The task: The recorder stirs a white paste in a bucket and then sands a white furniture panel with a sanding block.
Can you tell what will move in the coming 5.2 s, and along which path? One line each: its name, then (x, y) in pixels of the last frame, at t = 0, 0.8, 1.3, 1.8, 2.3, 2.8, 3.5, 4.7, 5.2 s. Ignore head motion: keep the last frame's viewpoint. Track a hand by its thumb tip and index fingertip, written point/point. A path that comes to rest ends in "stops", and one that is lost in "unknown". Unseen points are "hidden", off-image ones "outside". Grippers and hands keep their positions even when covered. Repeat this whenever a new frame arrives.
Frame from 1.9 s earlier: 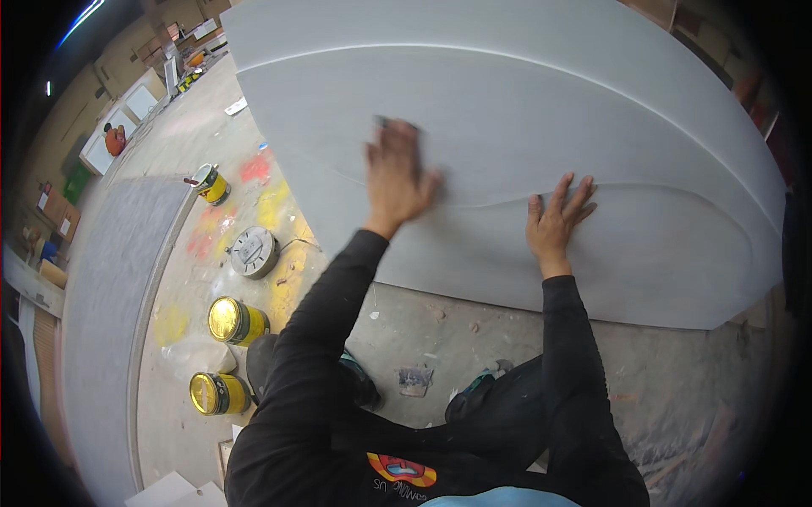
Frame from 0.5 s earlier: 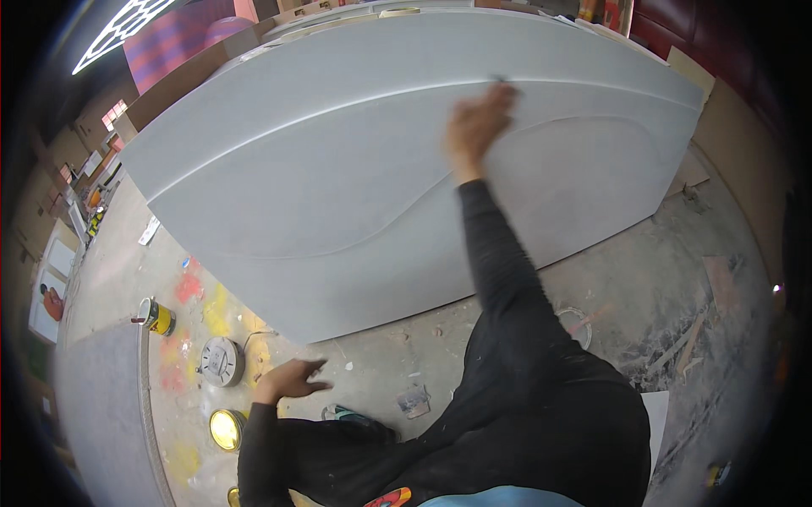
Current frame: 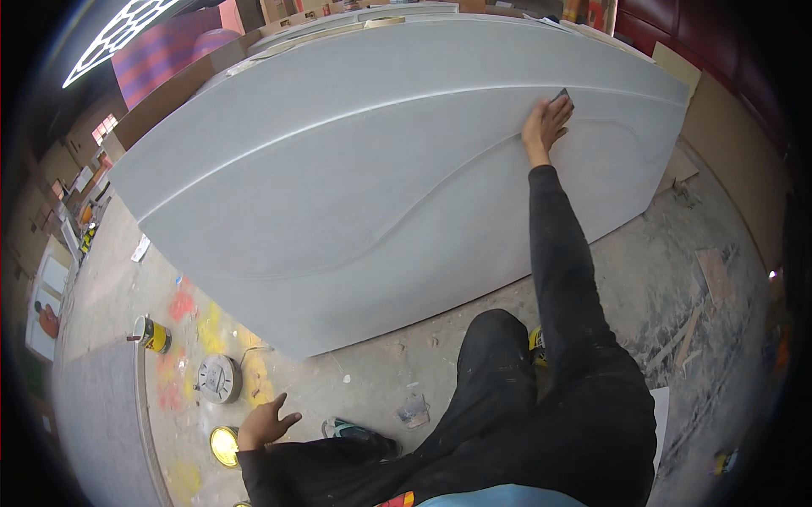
dark gray sanding block: (560, 100) (281, 76) (514, 57) (536, 62) (524, 60) (282, 89) (226, 137) (168, 136) (375, 25)
left hand: (303, 415)/(285, 394) (356, 382)/(349, 358) (328, 407)/(316, 387) (321, 405)/(308, 383) (318, 412)/(306, 387) (340, 401)/(330, 377) (352, 387)/(343, 363) (347, 389)/(338, 365) (323, 394)/(315, 377)
right hand: (525, 97)/(560, 95) (265, 131)/(304, 65) (482, 40)/(534, 50) (503, 20)/(538, 58) (500, 19)/(531, 60) (305, 156)/(285, 103) (274, 170)/(231, 150) (169, 187)/(161, 135) (359, 71)/(366, 24)

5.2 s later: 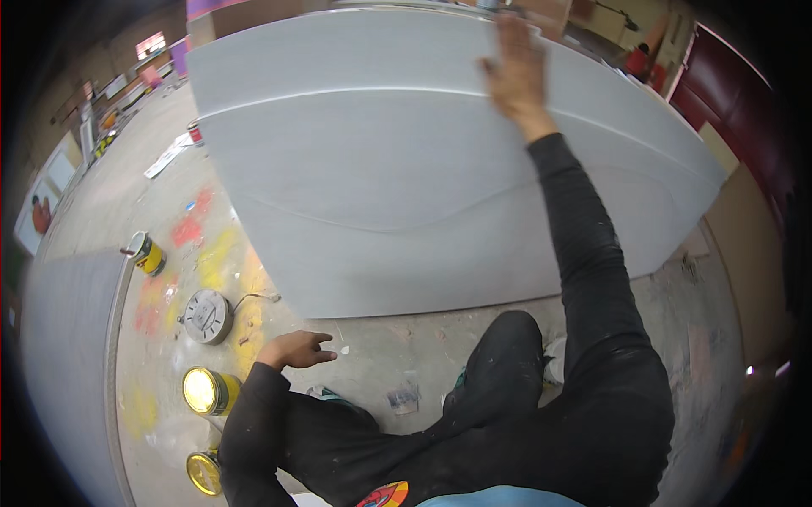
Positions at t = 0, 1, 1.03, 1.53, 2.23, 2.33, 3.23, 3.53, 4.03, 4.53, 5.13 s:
dark gray sanding block: (514, 27) (602, 185) (598, 186) (575, 207) (534, 259) (503, 272) (509, 277) (472, 297) (477, 244) (441, 273) (419, 270)
left hand: (336, 358)/(327, 339) (342, 356)/(329, 340) (342, 357)/(329, 340) (356, 350)/(345, 334) (326, 347)/(313, 335) (338, 340)/(326, 328) (321, 347)/(308, 336) (327, 340)/(317, 330) (338, 337)/(326, 324) (332, 338)/(321, 328) (325, 344)/(312, 334)
right hand: (484, 59)/(506, 22) (568, 169)/(590, 171) (581, 170)/(598, 180) (558, 201)/(573, 209) (530, 250)/(539, 260) (490, 259)/(504, 269) (511, 264)/(512, 279) (469, 290)/(474, 297) (430, 244)/(469, 247) (447, 266)/(443, 275) (437, 262)/(423, 268)

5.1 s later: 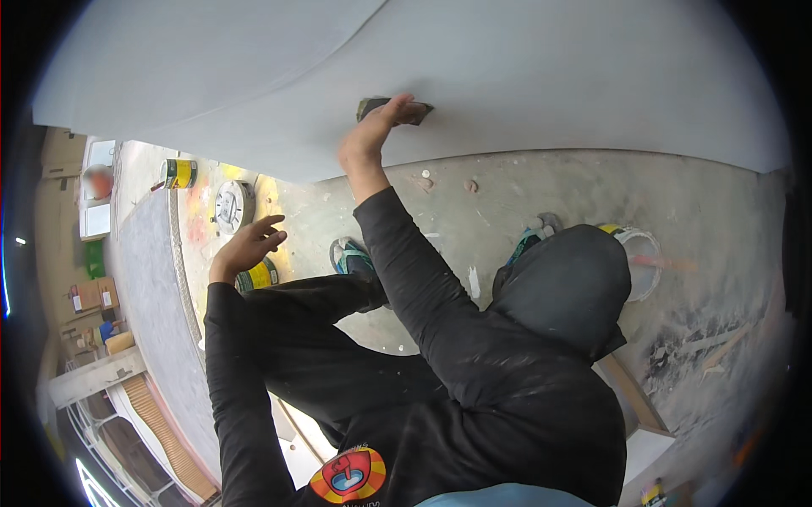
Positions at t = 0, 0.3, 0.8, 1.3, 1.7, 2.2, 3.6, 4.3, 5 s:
dark gray sanding block: (398, 112) (445, 97) (387, 140) (481, 143) (570, 72) (553, 39) (665, 96) (702, 89) (653, 40)
left hand: (284, 235)/(281, 220) (272, 259)/(267, 245) (280, 238)/(278, 222) (281, 236)/(279, 219) (289, 232)/(284, 214) (297, 224)/(295, 205) (288, 230)/(286, 207) (282, 229)/(280, 207) (286, 235)/(288, 214)
right hand: (413, 98)/(416, 104) (431, 65)/(465, 88) (432, 120)/(425, 125) (496, 135)/(490, 138) (532, 67)/(569, 80) (506, 44)/(562, 48) (669, 83)/(667, 96) (717, 64)/(716, 87) (629, 10)/(655, 40)

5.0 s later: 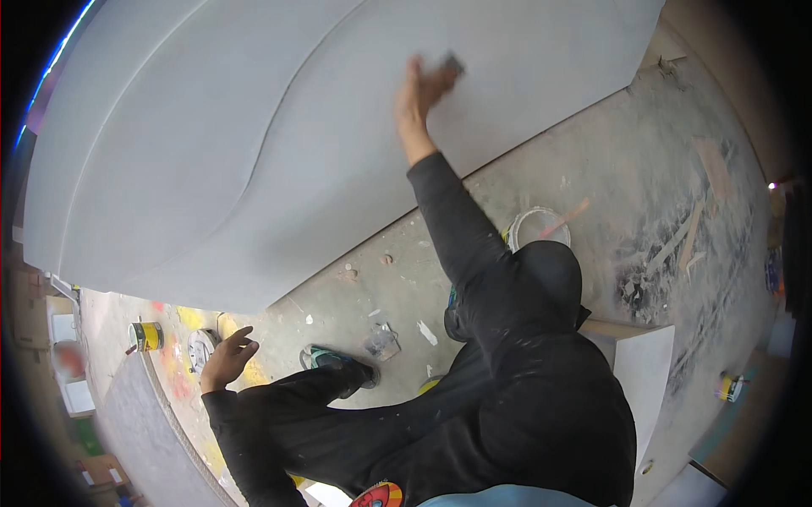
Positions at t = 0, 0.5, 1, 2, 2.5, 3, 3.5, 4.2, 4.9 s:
dark gray sanding block: (447, 68) (466, 164) (529, 78) (417, 94) (282, 213) (254, 239) (223, 252) (225, 250) (215, 249)
left hand: (255, 346)/(251, 331) (251, 350)/(245, 336) (254, 352)/(249, 341) (254, 336)/(251, 325) (257, 340)/(250, 328) (259, 342)/(249, 328) (267, 252)/(243, 246) (246, 221)/(218, 250) (240, 210)/(211, 248)
right hand: (415, 62)/(453, 66) (495, 133)/(493, 139) (524, 70)/(535, 74) (382, 113)/(424, 97) (289, 235)/(283, 200) (272, 273)/(249, 246) (260, 247)/(230, 254) (374, 257)/(351, 228) (357, 250)/(340, 220)

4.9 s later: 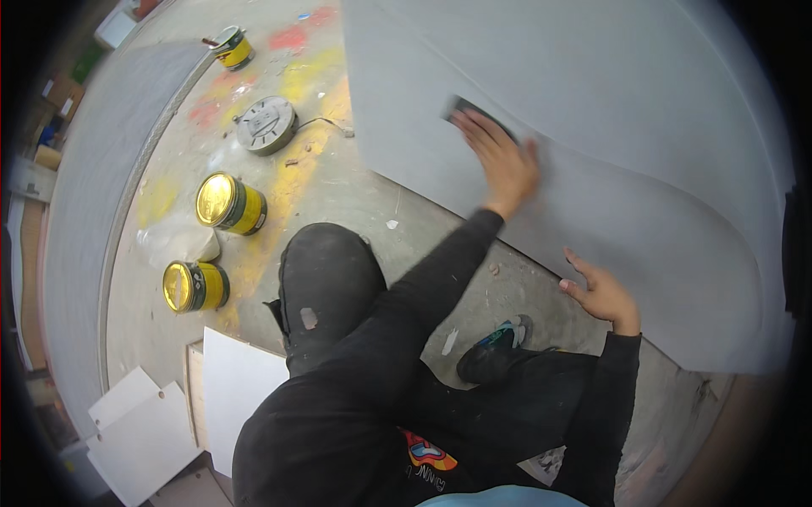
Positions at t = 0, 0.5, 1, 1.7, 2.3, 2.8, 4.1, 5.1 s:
dark gray sanding block: (473, 118) (501, 134) (416, 180) (444, 167) (441, 181) (448, 209) (462, 202) (389, 162)
left hand: (535, 141)/(474, 113) (559, 161)/(504, 127) (428, 147)/(408, 169) (484, 168)/(440, 162) (472, 173)/(436, 175) (448, 187)/(441, 204) (454, 180)/(462, 195) (420, 155)/(396, 167)
right hand: (565, 287)/(569, 250) (564, 288)/(569, 258) (548, 280)/(553, 247) (524, 271)/(526, 242) (521, 269)/(522, 243) (530, 276)/(530, 251) (529, 275)/(529, 257) (530, 284)/(537, 282)

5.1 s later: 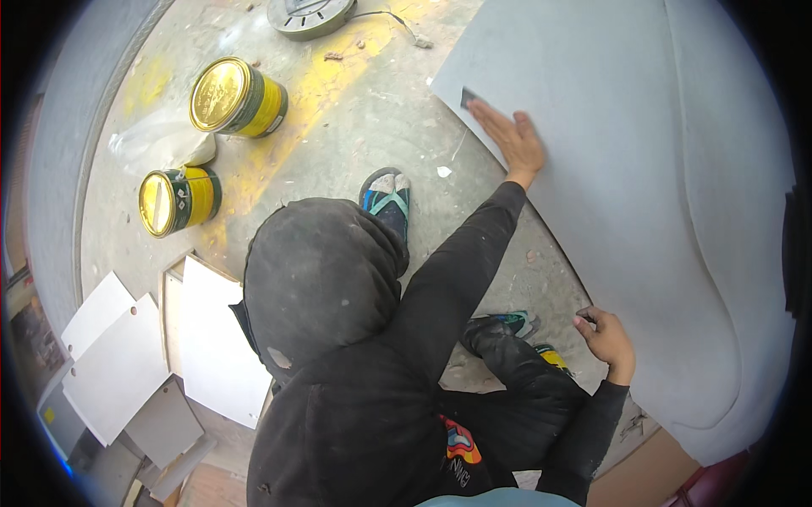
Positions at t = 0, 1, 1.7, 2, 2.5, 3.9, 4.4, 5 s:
dark gray sanding block: (473, 101) (576, 221) (588, 208) (589, 207) (580, 92) (437, 78) (458, 108) (546, 28)
left hand: (520, 112)/(478, 108) (576, 201)/(570, 206) (603, 212)/(585, 199) (606, 217)/(583, 198) (607, 111)/(562, 66) (447, 65)/(431, 82) (461, 91)/(456, 113) (569, 34)/(496, 3)
right hand: (576, 321)/(582, 317) (578, 325)/(585, 309) (579, 334)/(587, 313) (581, 335)/(589, 317) (577, 336)/(585, 316) (574, 329)/(583, 307) (576, 324)/(585, 301) (569, 335)/(579, 314)

